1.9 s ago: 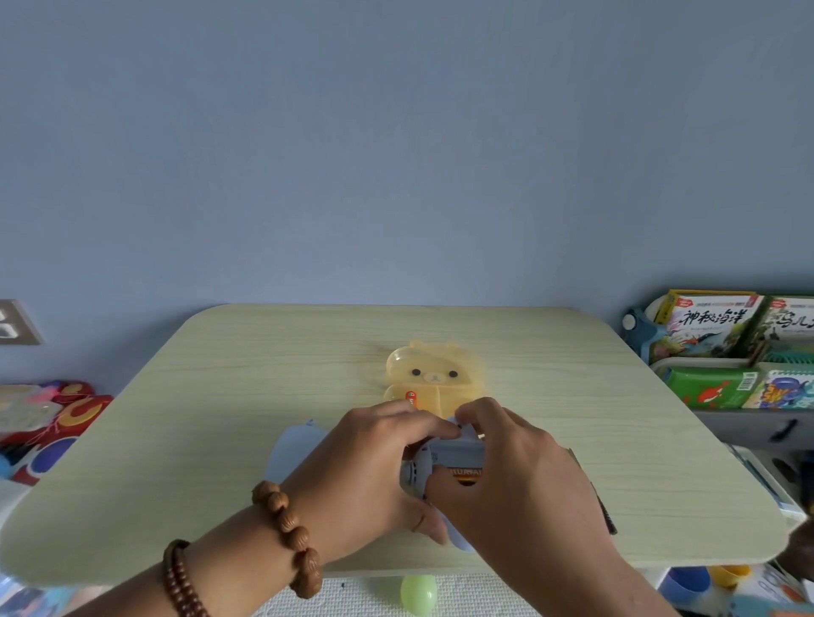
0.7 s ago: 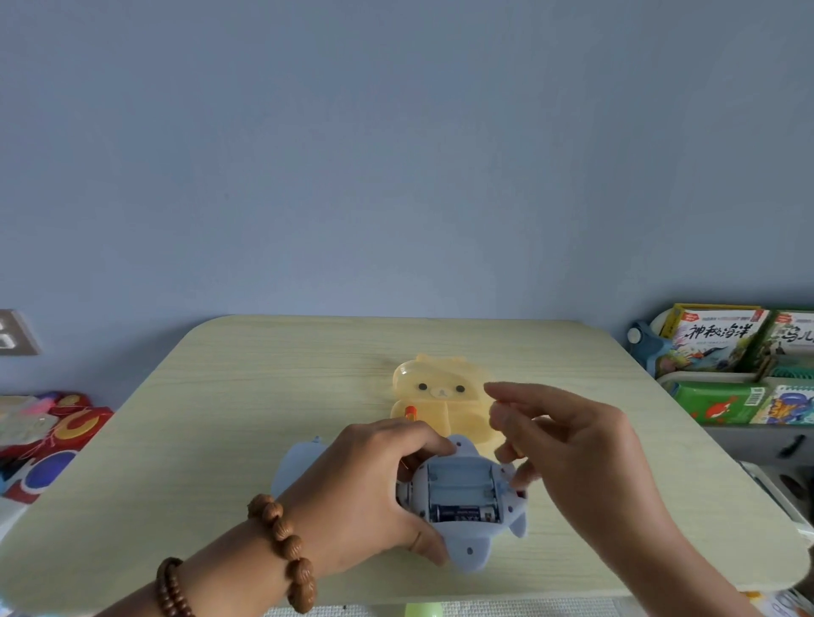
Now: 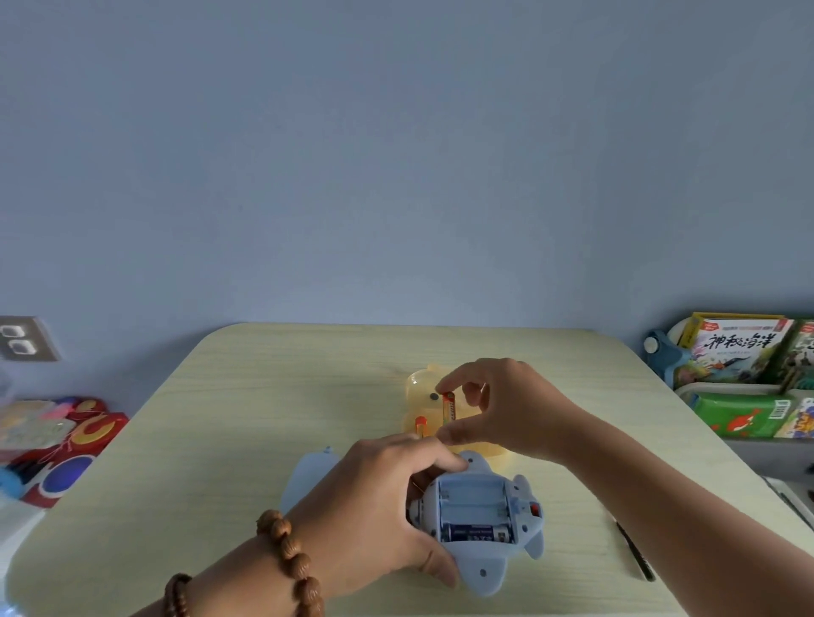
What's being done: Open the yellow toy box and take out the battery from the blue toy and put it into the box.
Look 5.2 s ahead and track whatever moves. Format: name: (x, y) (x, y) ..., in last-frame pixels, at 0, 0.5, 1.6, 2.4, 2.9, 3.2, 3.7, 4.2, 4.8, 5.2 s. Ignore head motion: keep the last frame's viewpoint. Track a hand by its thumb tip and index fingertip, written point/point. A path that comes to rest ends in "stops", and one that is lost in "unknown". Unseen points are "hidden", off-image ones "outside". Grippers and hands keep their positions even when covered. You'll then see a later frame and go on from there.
blue plastic toy: (476, 518) (476, 519) (505, 512) (512, 508) (513, 502) (517, 515) (480, 513) stops
orange and gold battery: (449, 410) (449, 435) stops
dark blue battery: (477, 532) (476, 534) hidden hidden hidden (493, 530) (406, 434) (432, 417) (440, 437) (440, 437)
left hand: (475, 584)/(474, 459) (468, 589)/(474, 464) (531, 515)/(488, 458) (536, 503)/(484, 457) (528, 496)/(488, 474) (522, 534)/(501, 516) (420, 403)/(421, 390) (448, 444)/(449, 389) (449, 458)/(450, 399) (388, 513)/(400, 415)
right hand: (434, 440)/(436, 390) (464, 426)/(461, 388) (489, 587)/(468, 460) (488, 593)/(470, 459) (492, 588)/(466, 465) (493, 591)/(471, 477) (491, 590)/(475, 461) (493, 583)/(474, 461) stops

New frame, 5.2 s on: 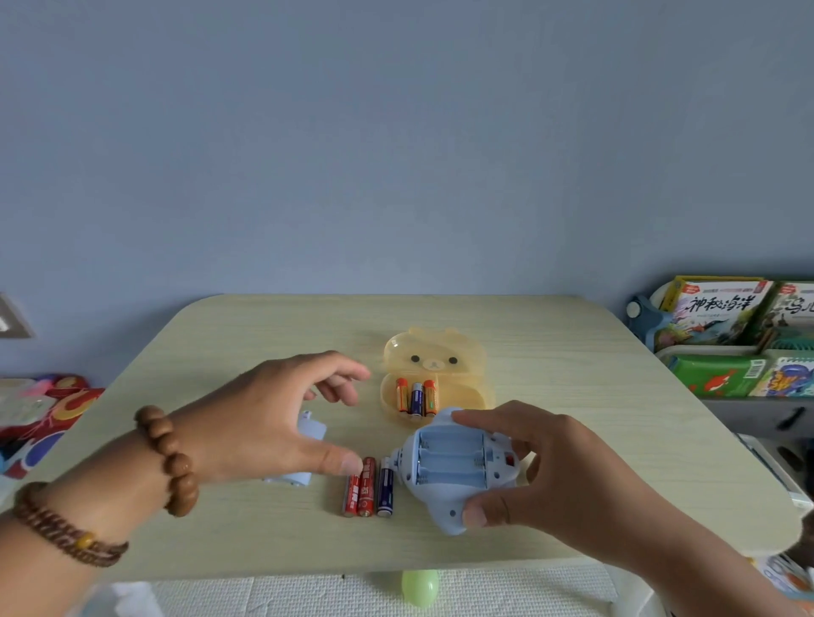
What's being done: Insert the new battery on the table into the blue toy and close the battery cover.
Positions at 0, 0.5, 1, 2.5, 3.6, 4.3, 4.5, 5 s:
red battery: (351, 491) (352, 480) hidden (469, 441) (450, 444) (458, 446) stops
red battery: (368, 487) (368, 487) (368, 487) (368, 487) (368, 487) (368, 487) (368, 487) (376, 431)
left hand: (362, 470)/(376, 377) (372, 520)/(392, 421) (427, 414)/(439, 395) (466, 444)/(459, 434) (466, 525)/(453, 409) (373, 534)/(398, 418) (372, 530)/(390, 436) (381, 442)/(397, 427)
right hand: (466, 532)/(452, 419) (467, 536)/(453, 421) (469, 537)/(453, 421) (467, 536)/(451, 428) (475, 428)/(460, 415) (479, 533)/(466, 430) (474, 529)/(465, 425) (472, 528)/(465, 425)

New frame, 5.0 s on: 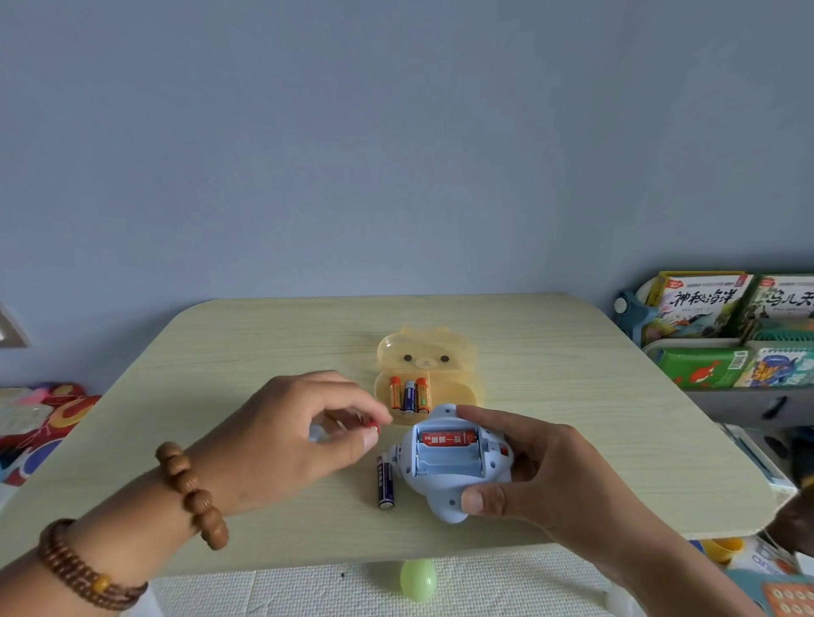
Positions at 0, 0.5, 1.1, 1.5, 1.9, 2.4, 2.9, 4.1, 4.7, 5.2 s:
blue plastic toy: (448, 461) (450, 464) (460, 471) (459, 469) (448, 464) (449, 465) (446, 464) (459, 470) (476, 461) (448, 467)
red battery: (368, 424) (415, 428) (454, 451) (452, 454) (442, 456) (443, 458) (438, 458) hidden hidden (439, 460)
dark blue battery: (385, 482) (385, 482) (385, 482) (385, 482) (385, 482) (385, 482) (375, 482) hidden hidden (446, 476)
left hand: (374, 436)/(389, 421) (424, 441)/(442, 403) (462, 459)/(471, 425) (458, 471)/(462, 430) (435, 447)/(420, 409) (436, 457)/(422, 421) (405, 522)/(402, 417) (456, 456)/(477, 437) (464, 463)/(470, 473) (456, 512)/(446, 407)
right hand: (462, 515)/(455, 418) (462, 511)/(454, 417) (464, 510)/(454, 419) (462, 517)/(454, 415) (464, 520)/(452, 421) (465, 521)/(454, 422) (461, 516)/(455, 419) (460, 514)/(453, 417) (456, 513)/(452, 412) (470, 458)/(454, 414)

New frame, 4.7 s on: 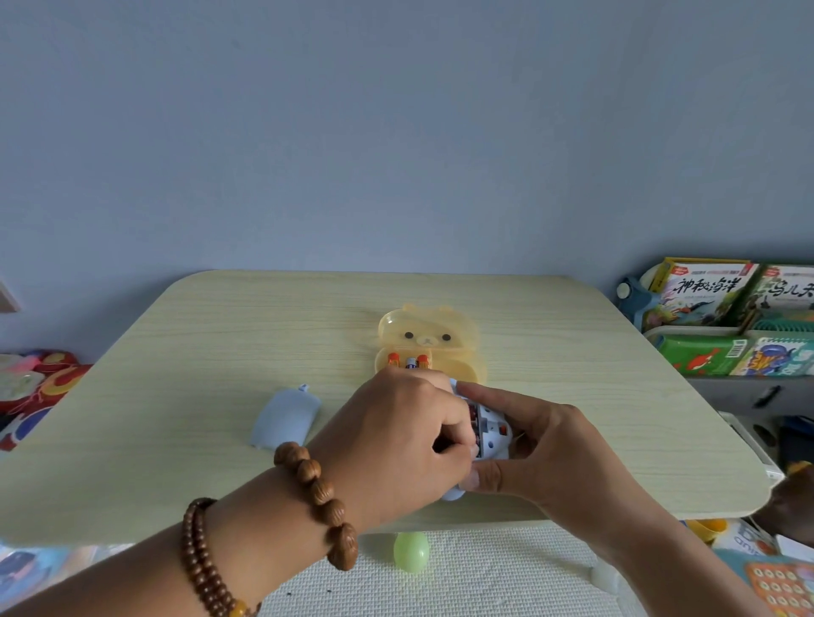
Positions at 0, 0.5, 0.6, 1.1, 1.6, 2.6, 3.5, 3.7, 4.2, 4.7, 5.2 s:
blue plastic toy: (480, 438) (452, 442) (451, 440) (448, 441) (450, 442) (446, 444) (457, 450) stops
blue battery cover: (285, 417) (285, 417) (285, 417) (285, 417) (285, 417) (310, 381) (446, 405) (451, 411) (446, 422) stops
left hand: (468, 438)/(474, 449) (459, 486)/(451, 383) (460, 485)/(451, 383) (455, 483)/(449, 381) (455, 479)/(446, 381) (333, 392)/(312, 361) (448, 440)/(465, 368) (456, 443)/(468, 376) (456, 459)/(465, 387) (455, 459)/(462, 392) (461, 454)/(468, 395)
right hand: (458, 487)/(457, 388) (473, 434)/(459, 391) (475, 439)/(457, 396) (476, 442)/(457, 395) (467, 442)/(457, 393) (461, 500)/(451, 400) (454, 489)/(446, 403) (454, 491)/(446, 412) (461, 452)/(444, 402) (480, 411)/(450, 398) (483, 415)/(458, 397)

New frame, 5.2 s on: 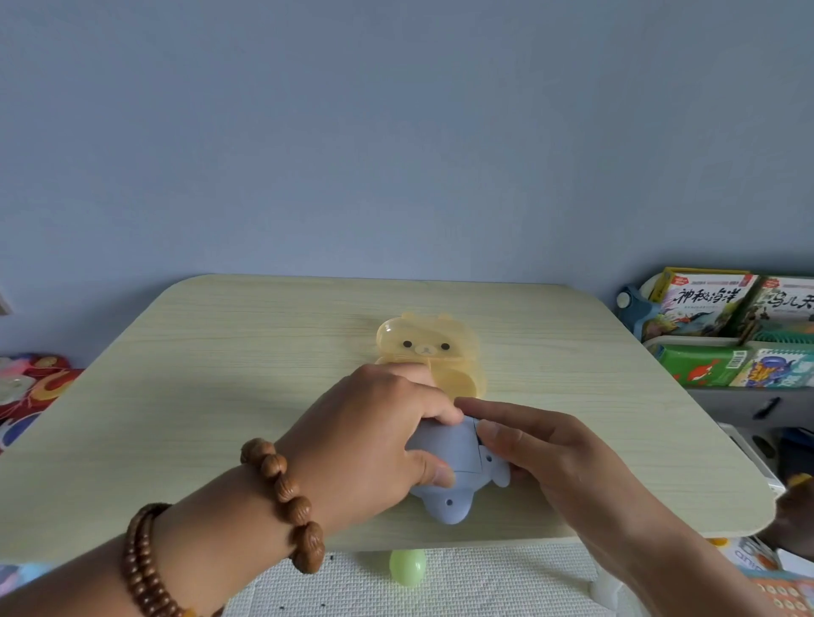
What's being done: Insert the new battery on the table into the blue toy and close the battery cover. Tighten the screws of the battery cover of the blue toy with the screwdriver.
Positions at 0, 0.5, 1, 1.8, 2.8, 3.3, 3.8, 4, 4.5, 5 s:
small black screwdriver: hidden hidden (577, 450) (540, 419) (512, 411) (519, 401) (518, 406) (508, 414) (507, 421) (506, 424)
left hand: (461, 468)/(469, 407) (472, 495)/(474, 414) (462, 490)/(469, 416) (469, 485)/(474, 411) (472, 492)/(480, 414) (472, 486)/(478, 407) (473, 488)/(481, 412) (472, 488)/(481, 408) (474, 485)/(478, 404) (474, 481)/(478, 406)
right hand: (484, 428)/(458, 409) (488, 425)/(461, 407) (579, 479)/(604, 464) (523, 424)/(533, 431) (489, 402)/(449, 348) (469, 388)/(442, 330) (483, 412)/(442, 349) (489, 376)/(443, 348) (479, 386)/(463, 373) (479, 398)/(446, 349)

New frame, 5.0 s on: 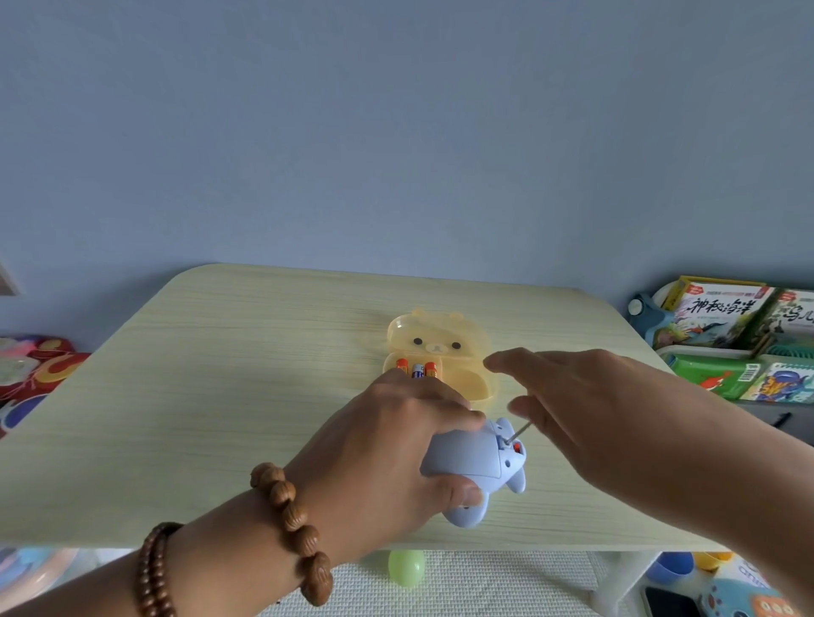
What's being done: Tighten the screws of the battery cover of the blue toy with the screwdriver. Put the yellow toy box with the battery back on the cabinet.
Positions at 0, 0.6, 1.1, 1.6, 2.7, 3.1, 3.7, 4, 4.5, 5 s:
blue plastic toy: (472, 466) (470, 468) (464, 467) (466, 464) (460, 434) (425, 413) (290, 333) (296, 346) (303, 342) (303, 342)
small black screwdriver: (524, 427) (530, 420) (576, 398) (567, 434) hidden hidden hidden (540, 415) stops
orange and gold battery: (430, 370) (430, 370) (430, 370) (430, 370) (430, 370) (430, 370) (430, 370) (430, 370) (430, 370) (433, 397)
dark blue battery: (418, 371) (418, 371) (418, 371) (418, 371) (418, 371) (418, 371) (418, 371) (418, 371) (418, 371) (419, 398)
left hand: (487, 485)/(494, 408) (484, 489)/(493, 413) (487, 490)/(490, 407) (484, 493)/(488, 409) (481, 455)/(473, 376) (428, 464)/(441, 362) (296, 367)/(304, 308) (293, 379)/(300, 321) (313, 348)/(311, 304) (394, 429)/(389, 417)
right hand: (497, 400)/(465, 347) (518, 421)/(465, 392) (550, 401)/(543, 395) (559, 426)/(555, 426) (520, 413)/(498, 450) (473, 415)/(458, 397) (321, 368)/(335, 323) (313, 383)/(331, 331) (464, 318)/(464, 300) (476, 328)/(461, 318)

